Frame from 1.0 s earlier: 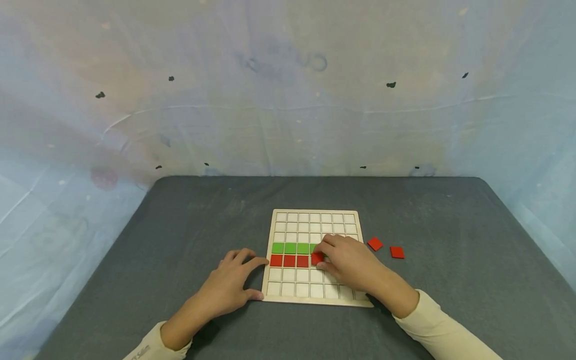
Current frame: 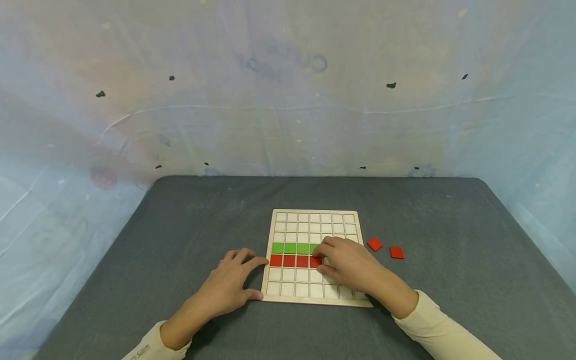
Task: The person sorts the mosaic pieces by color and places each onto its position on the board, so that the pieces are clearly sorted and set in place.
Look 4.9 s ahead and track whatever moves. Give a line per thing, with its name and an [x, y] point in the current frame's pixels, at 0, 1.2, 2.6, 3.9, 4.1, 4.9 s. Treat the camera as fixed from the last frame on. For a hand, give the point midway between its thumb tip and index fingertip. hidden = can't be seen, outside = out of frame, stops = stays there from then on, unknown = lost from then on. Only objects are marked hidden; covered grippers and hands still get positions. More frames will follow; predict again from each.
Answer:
right hand: [312, 267] [369, 257] [393, 259] stops

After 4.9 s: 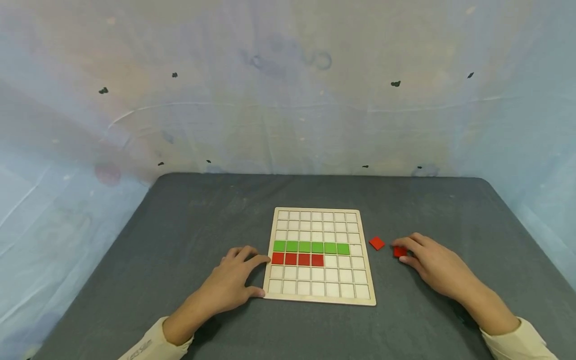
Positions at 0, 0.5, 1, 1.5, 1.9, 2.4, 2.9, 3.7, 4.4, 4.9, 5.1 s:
red square tile: [400, 251] [398, 250] [395, 251] [392, 253] [389, 254] [375, 254] [360, 256] [342, 256] [331, 260] stops
right hand: [394, 255] [392, 254] [388, 254] [385, 256] [382, 257] [368, 258] [354, 260] [336, 261] [326, 264] stops

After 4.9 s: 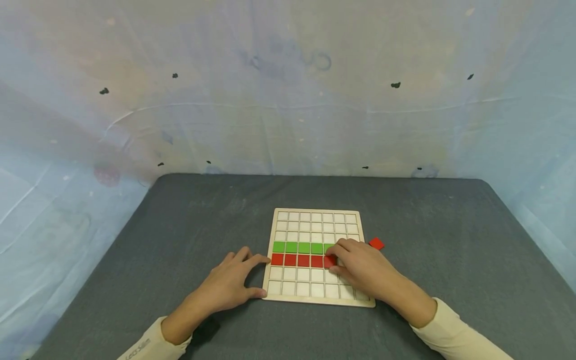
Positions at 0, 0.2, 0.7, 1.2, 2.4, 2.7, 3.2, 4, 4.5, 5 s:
right hand: [325, 265] [326, 265] [327, 267] [327, 267] [374, 245] [372, 247] [374, 244] [378, 247] stops

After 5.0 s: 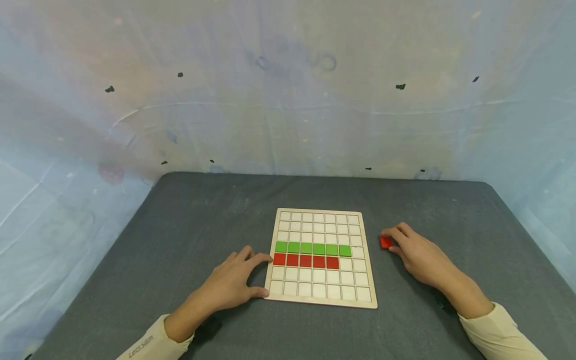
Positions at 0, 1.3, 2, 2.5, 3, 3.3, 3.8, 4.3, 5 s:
red square tile: [386, 242] [387, 240] [384, 240] [381, 243] [376, 246] [373, 248] [365, 252] [360, 255] [352, 258]

